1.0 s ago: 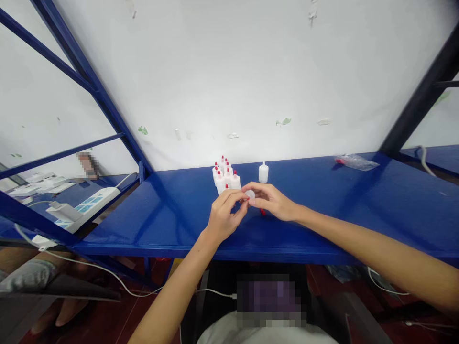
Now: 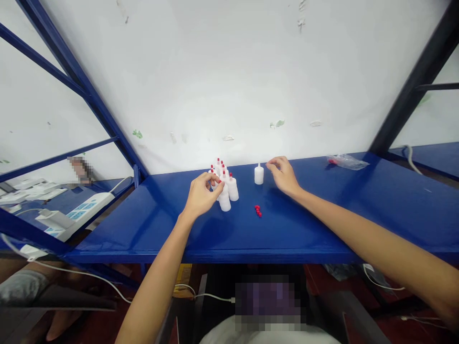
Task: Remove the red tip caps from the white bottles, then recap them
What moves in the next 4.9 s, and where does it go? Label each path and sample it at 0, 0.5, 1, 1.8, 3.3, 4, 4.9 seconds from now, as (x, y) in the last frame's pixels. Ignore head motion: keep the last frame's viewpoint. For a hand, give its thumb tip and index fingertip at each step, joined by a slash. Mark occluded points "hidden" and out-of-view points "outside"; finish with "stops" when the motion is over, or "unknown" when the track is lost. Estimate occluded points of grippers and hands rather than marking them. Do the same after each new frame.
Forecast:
white nozzle bottle: (259, 175) (258, 177) (259, 189) (247, 192) hidden (245, 197) (242, 200)
left hand: (223, 183)/(220, 185) (223, 183)/(221, 184) (219, 177)/(218, 173) (239, 196)/(244, 191) (248, 193)/(254, 191) (252, 195)/(255, 194) (247, 201)/(248, 195)
right hand: (269, 164)/(267, 166) (256, 174)/(254, 171) (257, 186)/(252, 188) (249, 193)/(239, 193) (247, 194)/(255, 200) (248, 193)/(256, 202) (246, 200)/(250, 204)

